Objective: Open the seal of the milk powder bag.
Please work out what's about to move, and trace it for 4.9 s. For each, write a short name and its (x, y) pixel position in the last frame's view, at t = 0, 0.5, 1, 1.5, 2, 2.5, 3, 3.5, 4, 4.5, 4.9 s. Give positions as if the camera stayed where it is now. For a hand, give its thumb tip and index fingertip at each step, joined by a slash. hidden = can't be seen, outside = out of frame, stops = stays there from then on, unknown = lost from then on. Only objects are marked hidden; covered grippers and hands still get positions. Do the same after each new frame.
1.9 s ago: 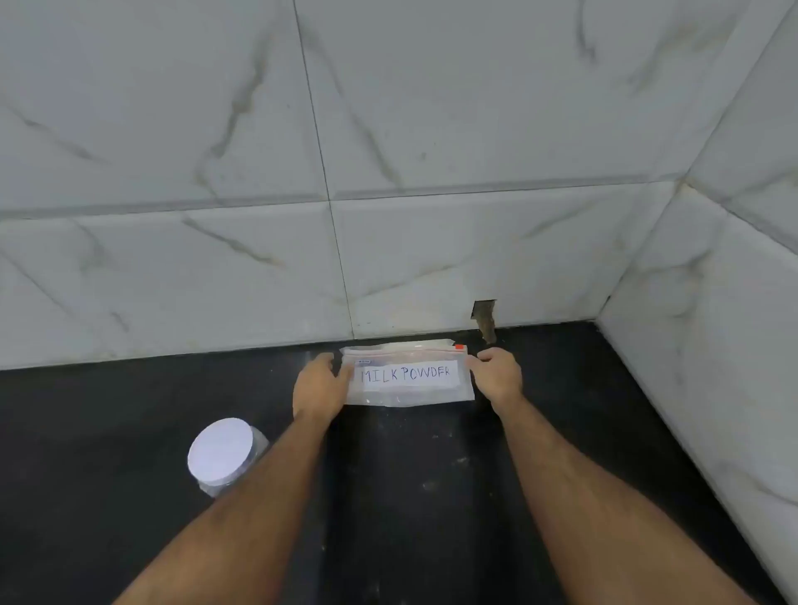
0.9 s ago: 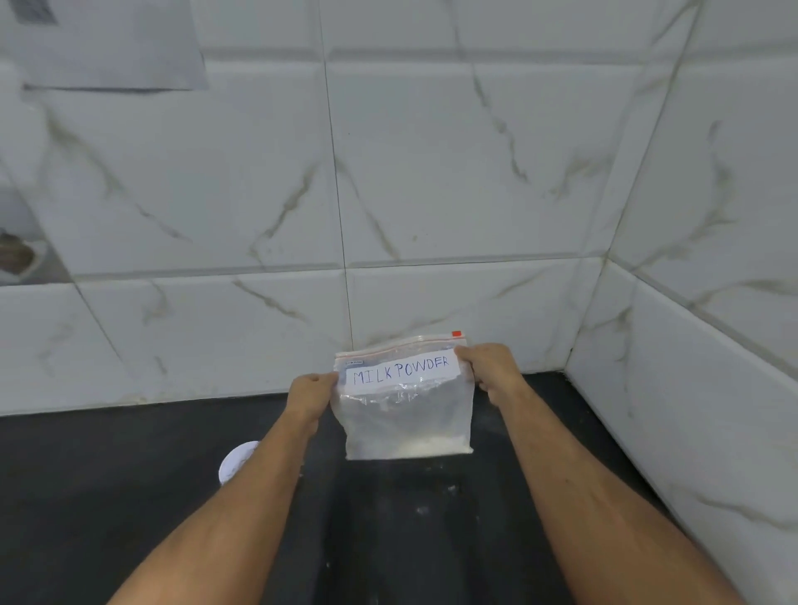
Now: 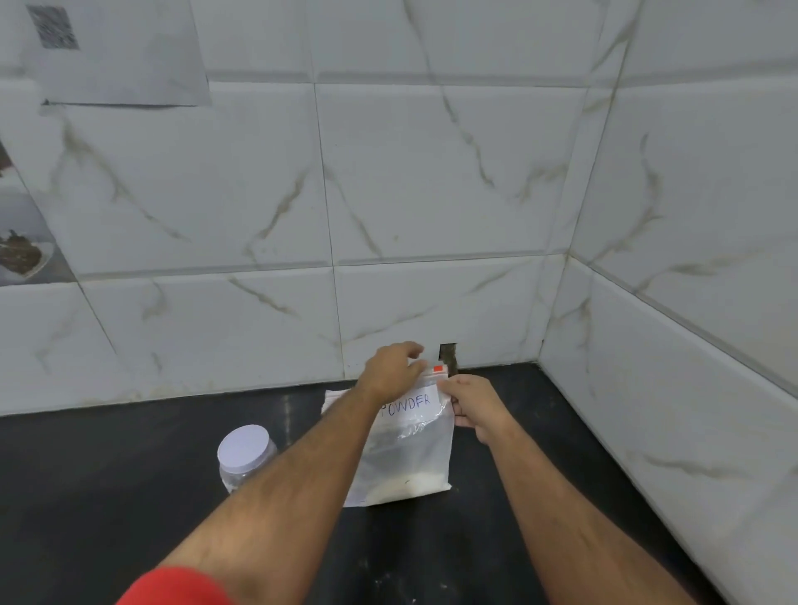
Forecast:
clear zip bag labelled milk powder: (401, 439) (398, 442) (396, 442) (394, 437) (392, 430) (393, 415) (395, 416) (388, 417) (389, 426) (390, 433) (393, 440)
left hand: (424, 359)/(420, 347) (442, 366)/(439, 373) (436, 362)/(433, 370) (418, 364)/(417, 370) (395, 363)/(393, 369) (368, 360)/(366, 365) (333, 359)/(333, 365) (315, 363)/(313, 369) (321, 372)/(322, 377) (330, 368)/(316, 395) (362, 400)/(345, 418)
right hand: (439, 384)/(433, 389) (440, 373)/(439, 383) (441, 369)/(440, 372) (450, 370)/(445, 372) (454, 369)/(450, 374) (457, 362)/(454, 368) (465, 362)/(460, 366) (460, 366)/(456, 373) (429, 360)/(437, 372) (404, 385)/(400, 390) (402, 392)/(404, 390)

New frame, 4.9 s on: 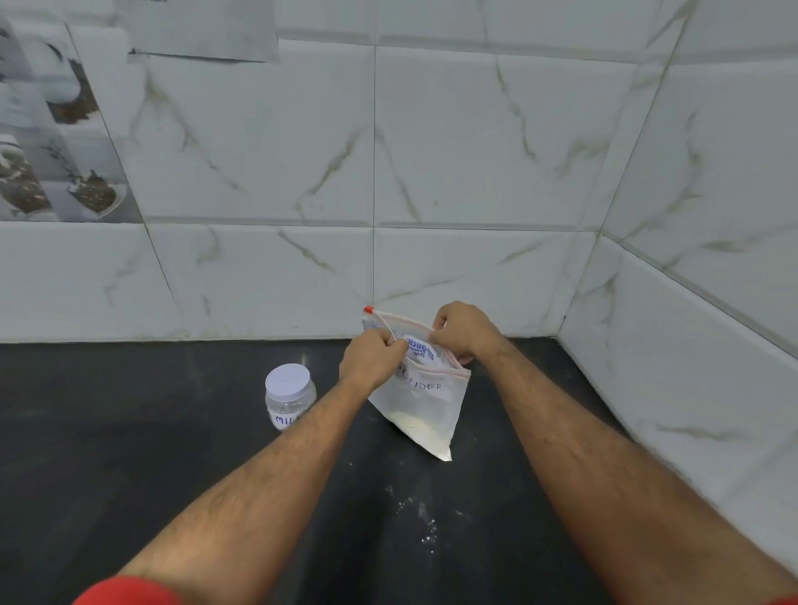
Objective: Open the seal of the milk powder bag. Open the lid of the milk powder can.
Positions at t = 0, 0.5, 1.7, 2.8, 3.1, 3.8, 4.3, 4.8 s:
clear zip bag labelled milk powder: (421, 387) (431, 363) (475, 384) stops
small clear jar labelled milk powder: (291, 403) (291, 403) (291, 403) (291, 403) (287, 403) (327, 391) (333, 430) (348, 429)
round white jar lid: (288, 380) (288, 380) (288, 380) (288, 380) (283, 379) (315, 352) (335, 388) (347, 387)
left hand: (399, 345)/(385, 357) (389, 323)/(382, 338) (453, 327)/(432, 350) (271, 404)/(262, 392) (289, 424)/(281, 387) (306, 369)/(316, 376) (357, 381)/(367, 369) (372, 365)/(369, 353)
right hand: (436, 341)/(438, 339) (480, 321)/(470, 325) (487, 313)/(505, 302) (324, 421)/(332, 390) (317, 419)/(315, 396) (318, 397)/(340, 377) (333, 423)/(331, 424) (330, 439)/(359, 403)

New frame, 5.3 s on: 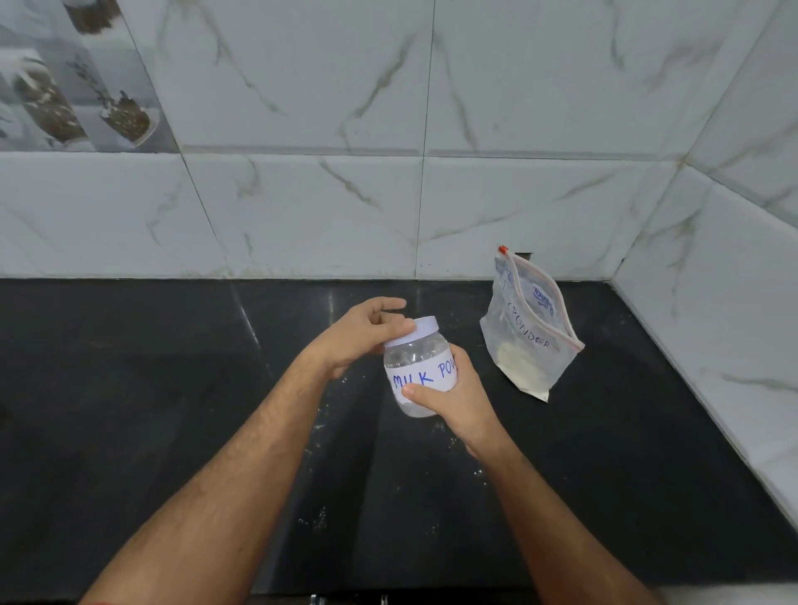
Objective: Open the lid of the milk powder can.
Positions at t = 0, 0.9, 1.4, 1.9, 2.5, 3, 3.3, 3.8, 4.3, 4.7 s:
small clear jar labelled milk powder: (420, 372) (425, 357) (418, 360) (410, 368) (410, 365) (410, 366) (406, 369) (413, 365) (404, 380) (396, 393)
round white jar lid: (411, 329) (420, 323) (416, 322) (403, 333) (400, 334) (402, 334) (397, 337) (340, 338) (288, 388) (290, 392)
left hand: (414, 325)/(408, 306) (429, 338)/(416, 288) (438, 340)/(434, 290) (436, 337)/(404, 315) (403, 357)/(427, 315) (412, 367)/(419, 306) (415, 358)/(414, 321) (336, 309)/(358, 333) (285, 393)/(280, 387) (285, 394)/(272, 397)
right hand: (399, 390)/(430, 344) (395, 385)/(441, 332) (388, 391)/(431, 335) (381, 399)/(420, 341) (384, 398)/(420, 338) (384, 399)/(419, 341) (380, 404)/(415, 342) (387, 404)/(425, 345) (381, 420)/(414, 367) (375, 434)/(402, 383)

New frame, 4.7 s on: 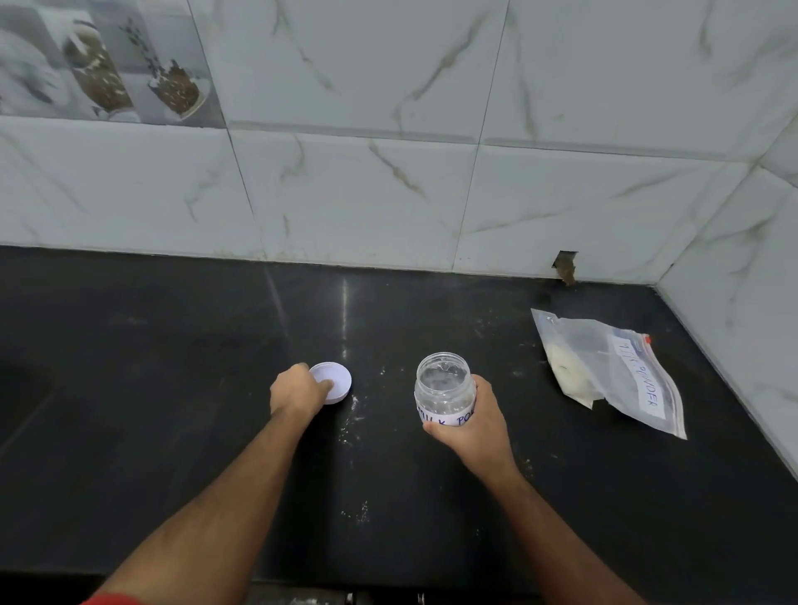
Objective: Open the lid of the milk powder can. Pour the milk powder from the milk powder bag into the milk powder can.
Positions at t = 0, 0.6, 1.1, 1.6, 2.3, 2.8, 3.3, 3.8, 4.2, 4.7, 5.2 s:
clear zip bag labelled milk powder: (611, 369) (611, 369) (611, 369) (611, 369) (620, 368) (628, 347) (615, 339) (625, 326) (604, 336) (600, 349) (591, 354)
small clear jar labelled milk powder: (445, 392) (411, 375) (421, 381) stops
left hand: (325, 384)/(310, 385) (376, 404)/(390, 373) (376, 359)/(379, 340) (563, 350)/(568, 338) (618, 364)/(612, 356) (664, 289)/(626, 292) (618, 302)/(619, 304) (569, 287)/(569, 289) (595, 302)/(575, 264) (621, 342)/(595, 308) (572, 343)/(566, 344)
right hand: (422, 431)/(450, 382) (392, 410)/(424, 366) (434, 415)/(467, 356) (636, 370)/(634, 363) (670, 383)/(667, 380) (658, 337)/(646, 317) (637, 312)/(658, 294) (690, 275)/(672, 279) (644, 295)/(627, 290) (617, 299)/(612, 294) (622, 304)/(610, 310)

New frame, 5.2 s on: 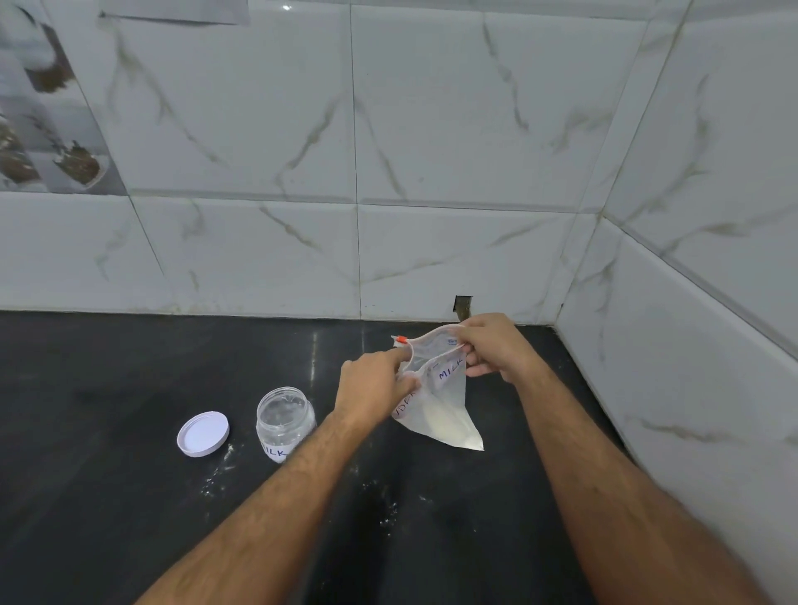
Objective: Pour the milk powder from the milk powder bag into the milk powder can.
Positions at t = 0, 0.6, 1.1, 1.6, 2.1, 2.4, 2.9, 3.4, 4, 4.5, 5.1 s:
clear zip bag labelled milk powder: (438, 388) (427, 331) (406, 316) (386, 306) (389, 306) (383, 305) (362, 251) (320, 287) (319, 326) (333, 345) (308, 345)
left hand: (414, 378)/(403, 379) (394, 291)/(408, 287) (355, 279)/(367, 271) (319, 307)/(327, 291) (327, 280)/(333, 279) (354, 252)/(335, 264) (357, 200)/(345, 214) (272, 258)/(253, 264) (253, 325)/(261, 334) (271, 379)/(266, 383) (271, 392)/(255, 409)
right hand: (463, 339)/(457, 345) (482, 340)/(471, 349) (458, 318)/(455, 318) (447, 282)/(450, 296) (450, 294)/(448, 295) (430, 327)/(426, 334) (385, 337)/(323, 349) (392, 309)/(373, 304) (391, 319)/(388, 316) (399, 309)/(404, 307) (348, 291)/(344, 285)

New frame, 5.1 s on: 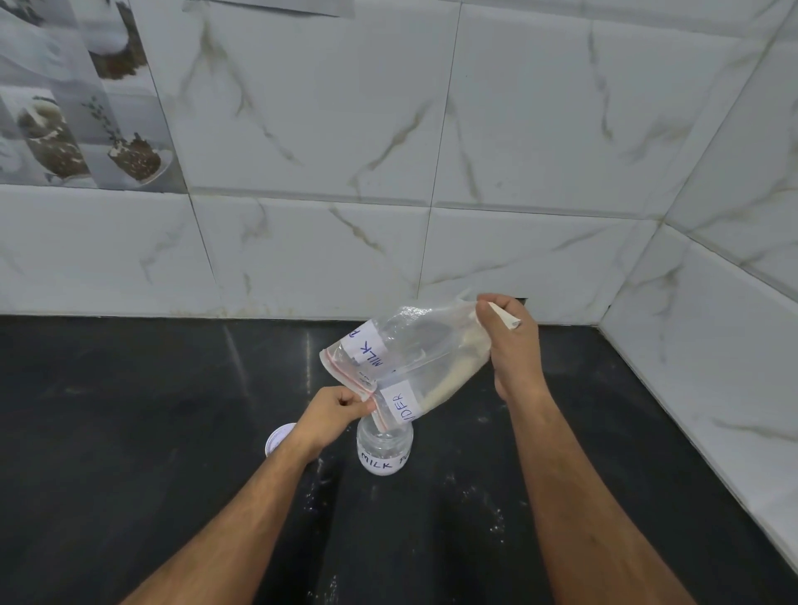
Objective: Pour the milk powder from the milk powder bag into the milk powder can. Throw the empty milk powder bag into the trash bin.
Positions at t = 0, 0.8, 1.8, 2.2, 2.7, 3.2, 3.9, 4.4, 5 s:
clear zip bag labelled milk powder: (416, 357) (409, 359) (404, 359) (382, 353) (386, 348) (379, 339) (385, 341) (427, 344) (474, 342)
left hand: (375, 404)/(357, 422) (371, 410)/(374, 421) (369, 408)/(371, 420) (366, 405)/(373, 403) (371, 401)/(378, 393) (371, 398)/(379, 392) (371, 398)/(378, 392) (390, 392)/(390, 392) (400, 367)/(388, 358)
right hand: (477, 305)/(474, 298) (509, 289)/(465, 290) (449, 342)/(435, 315) (399, 328)/(416, 297) (433, 355)/(403, 339) (420, 353)/(389, 333) (424, 348)/(388, 345) (437, 360)/(431, 352) (496, 357)/(484, 351)

